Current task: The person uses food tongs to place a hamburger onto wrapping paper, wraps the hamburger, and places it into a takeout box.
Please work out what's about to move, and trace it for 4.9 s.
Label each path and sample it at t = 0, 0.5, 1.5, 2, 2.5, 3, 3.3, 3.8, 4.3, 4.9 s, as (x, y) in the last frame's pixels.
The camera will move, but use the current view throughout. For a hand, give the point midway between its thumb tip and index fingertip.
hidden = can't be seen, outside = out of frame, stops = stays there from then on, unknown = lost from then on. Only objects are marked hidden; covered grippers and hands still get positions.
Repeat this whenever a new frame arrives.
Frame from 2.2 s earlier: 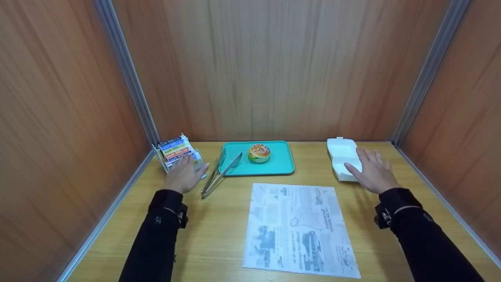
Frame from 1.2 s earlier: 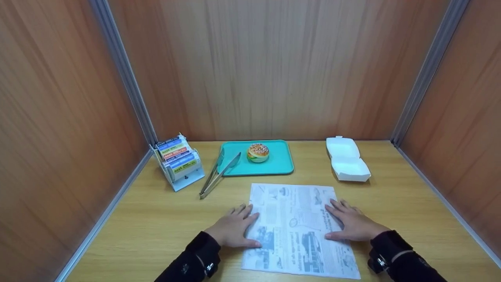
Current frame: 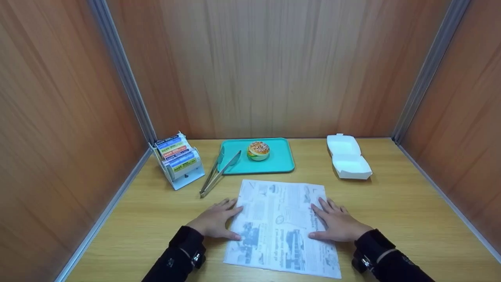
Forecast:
metal food tongs: (218, 172) (218, 172) (219, 171) (219, 171) (221, 167) (241, 158) (266, 160) (283, 159) (285, 156) (290, 157)
left hand: (239, 223) (239, 223) (205, 192) (205, 190) (206, 186) (229, 177) (253, 179) (263, 187) (267, 183) (244, 181)

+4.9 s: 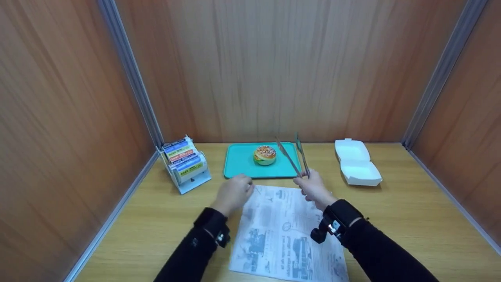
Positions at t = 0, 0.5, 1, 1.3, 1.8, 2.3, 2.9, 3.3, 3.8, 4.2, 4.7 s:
metal food tongs: (297, 162) (298, 161) (297, 162) (296, 160) (285, 157) (282, 159) (284, 160) (293, 161) (306, 164) (316, 170) (319, 199)
sesame hamburger: (265, 155) (265, 155) (265, 155) (265, 155) (265, 155) (265, 155) (264, 154) (271, 156) (281, 156) (286, 162) (282, 191)
left hand: (250, 187) (233, 183) (236, 183) (236, 183) (238, 184) (238, 184) (239, 183) (238, 183) (239, 184) (239, 184) (250, 216)
right hand: (293, 178) (296, 175) (300, 170) (298, 164) (287, 160) (282, 167) (284, 170) (294, 171) (309, 175) (322, 185) (327, 212)

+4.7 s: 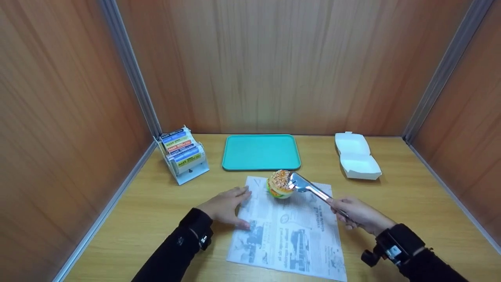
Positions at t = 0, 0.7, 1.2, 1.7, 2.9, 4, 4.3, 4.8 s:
metal food tongs: (318, 193) (318, 204) (320, 208) (323, 211) (304, 154) (291, 151) stops
sesame hamburger: (281, 184) (279, 196) (280, 200) (281, 204) stops
right hand: (326, 206) (329, 221) (330, 224) (334, 227) (310, 165) (301, 161) (301, 161) (305, 164)

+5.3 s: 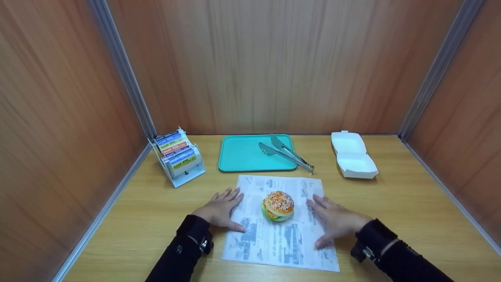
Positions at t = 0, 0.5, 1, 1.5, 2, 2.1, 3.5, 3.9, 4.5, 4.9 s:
printed wrapping paper: (280, 224) (280, 224) (280, 224) (281, 227) (281, 227) (281, 227) (291, 228) stops
left hand: (242, 211) (241, 211) (233, 191) (243, 191) (243, 175) (246, 176) (284, 224) (288, 213) stops

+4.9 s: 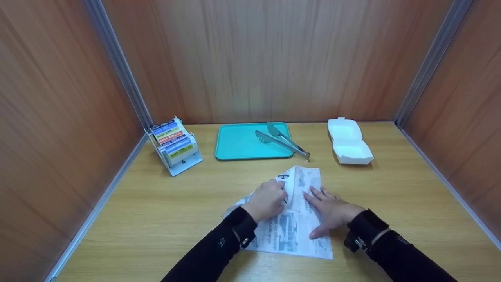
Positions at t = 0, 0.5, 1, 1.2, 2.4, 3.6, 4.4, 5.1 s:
printed wrapping paper: (287, 215) (285, 210) (285, 208) (285, 207) (275, 198) (271, 189) (273, 193) (272, 193)
left hand: (284, 201) (278, 199) (278, 199) (277, 200) (277, 192) unknown
right hand: (301, 215) (306, 241) (316, 241) (313, 235) (279, 188) (275, 178) stops

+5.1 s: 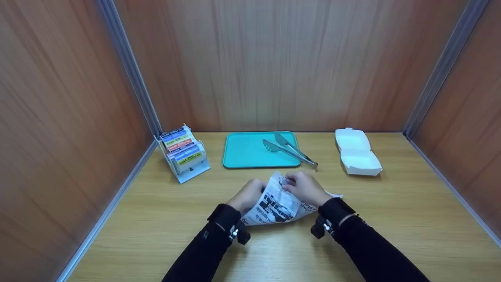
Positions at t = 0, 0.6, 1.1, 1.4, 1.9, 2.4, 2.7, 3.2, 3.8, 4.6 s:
printed wrapping paper: (279, 203) (281, 202) (281, 204) (293, 208) (292, 207) (280, 196) stops
right hand: (281, 188) (281, 185) (285, 191) (287, 192) (288, 190) (293, 180) (302, 191) (309, 200) (296, 189) (305, 192)

